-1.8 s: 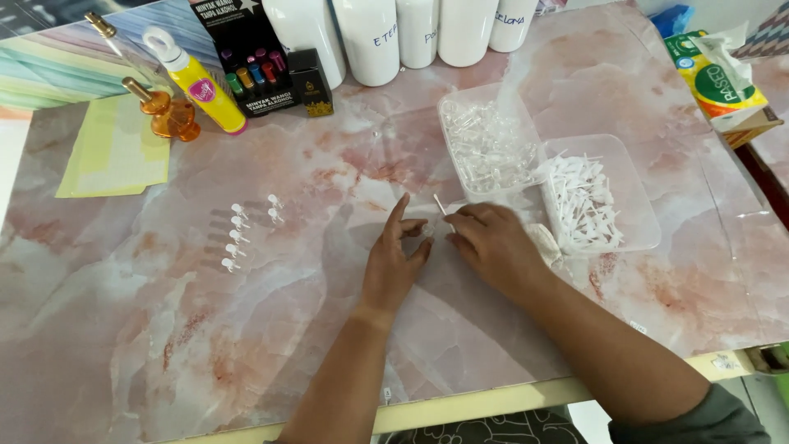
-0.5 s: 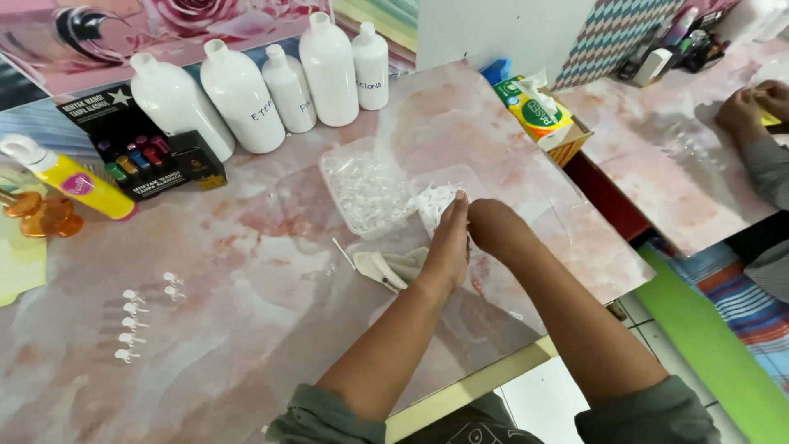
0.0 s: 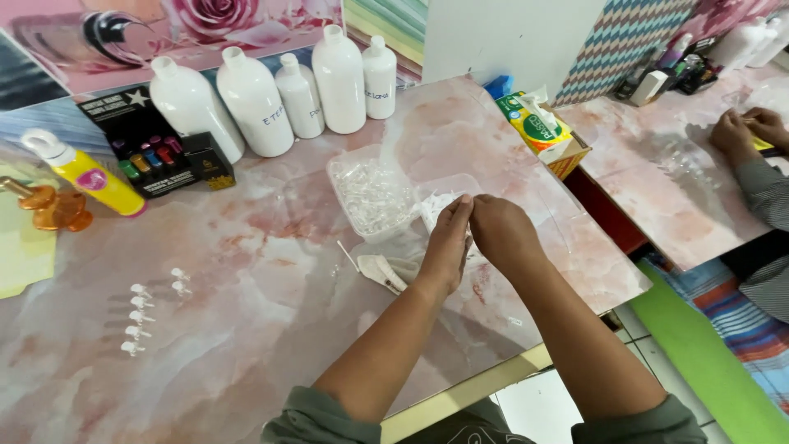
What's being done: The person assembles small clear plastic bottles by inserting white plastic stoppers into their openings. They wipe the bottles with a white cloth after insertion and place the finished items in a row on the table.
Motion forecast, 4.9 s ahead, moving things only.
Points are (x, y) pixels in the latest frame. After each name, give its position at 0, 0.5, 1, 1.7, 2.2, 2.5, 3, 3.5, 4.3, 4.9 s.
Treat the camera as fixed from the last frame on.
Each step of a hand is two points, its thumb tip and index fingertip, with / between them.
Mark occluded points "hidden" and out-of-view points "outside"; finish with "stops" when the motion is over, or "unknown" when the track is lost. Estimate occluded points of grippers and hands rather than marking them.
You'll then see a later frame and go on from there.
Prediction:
white plastic stopper with stem: hidden (330, 259) (333, 263) (341, 255) (343, 253) (342, 257) (339, 266) (343, 271) (339, 272) (337, 263)
left hand: (471, 192)/(464, 195) (330, 267)/(329, 249) (328, 270)/(300, 245) (355, 283)/(309, 246) (335, 272)/(330, 251) (338, 273)/(331, 251) (342, 275)/(330, 261) (344, 275)/(333, 264) (338, 276)/(329, 264) (337, 273)/(324, 261)
right hand: (476, 217)/(475, 215) (337, 256)/(340, 240) (346, 269)/(341, 254) (355, 256)/(350, 245) (350, 256)/(345, 246) (351, 259)/(344, 250) (349, 264)/(345, 259) (347, 266)/(366, 278) (347, 267)/(351, 271) (349, 263)/(341, 253)

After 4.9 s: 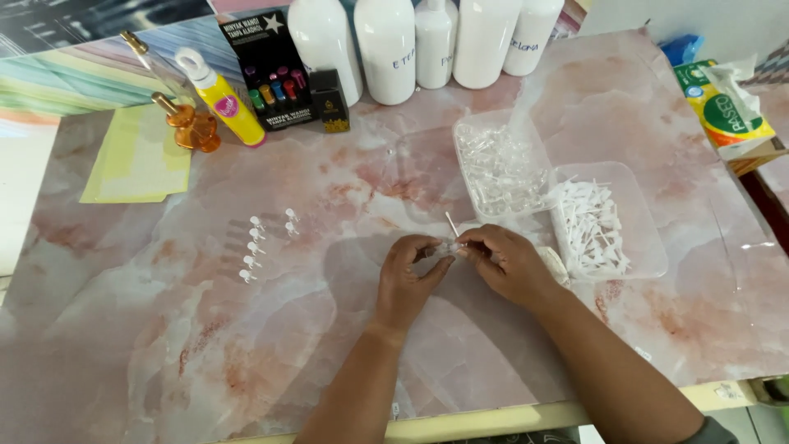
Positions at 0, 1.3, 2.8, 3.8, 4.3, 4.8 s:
small clear plastic vial: (440, 250) (291, 246) stops
white plastic stopper with stem: (456, 248) (288, 239) stops
left hand: (450, 256)/(439, 240) (293, 258)/(266, 242) (458, 263)/(465, 250) (450, 260)/(460, 242) (546, 155)/(540, 144) (541, 171)/(530, 147)
right hand: (466, 248)/(460, 236) (301, 244)/(296, 238) (452, 256)/(448, 217) (452, 248)/(442, 229) (541, 181)/(535, 168) (530, 175)/(522, 168)

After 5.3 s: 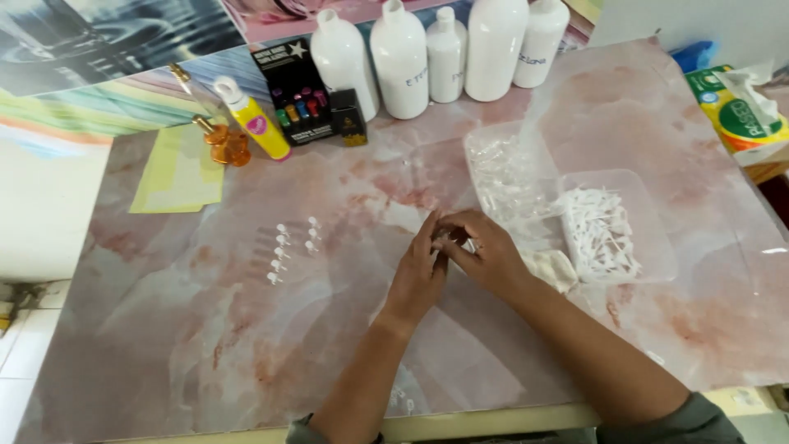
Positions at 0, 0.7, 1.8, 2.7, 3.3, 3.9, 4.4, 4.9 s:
small clear plastic vial: (438, 244) (414, 246) (433, 256) (450, 268) (442, 262) (436, 262) (431, 258) (437, 263)
white cotton swab: (465, 228) (465, 228) (465, 228) (465, 228) (465, 228) (459, 243) (463, 254) (459, 261)
left hand: (443, 251)/(429, 209) (421, 251)/(387, 205) (435, 270)/(419, 220) (448, 281)/(435, 226) (450, 274)/(447, 252) (443, 271)/(444, 251) (434, 266)/(429, 249) (443, 272)/(443, 254)
right hand: (437, 240)/(440, 221) (424, 255)/(416, 237) (440, 266)/(436, 239) (460, 275)/(453, 255) (483, 255)/(478, 244) (475, 252)/(480, 248) (486, 259)/(483, 256) (484, 261)/(479, 254)

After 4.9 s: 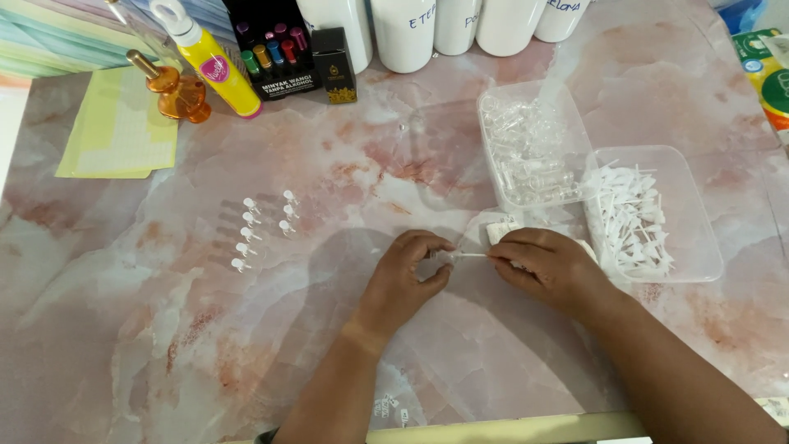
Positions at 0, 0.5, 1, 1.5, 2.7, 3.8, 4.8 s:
small clear plastic vial: (441, 257) (458, 264) (454, 255) (457, 253) (464, 257) (452, 256) (455, 252)
left hand: (449, 268)/(449, 246) (465, 276)/(465, 249) (457, 267)/(457, 243) (458, 264)/(455, 235) (459, 261)/(461, 245) stops
right hand: (500, 256)/(495, 248) (490, 255)/(493, 244) (494, 243)/(489, 237) (492, 244)/(488, 231) (495, 248)/(492, 240) (493, 243)/(486, 244) (492, 250)/(485, 243)

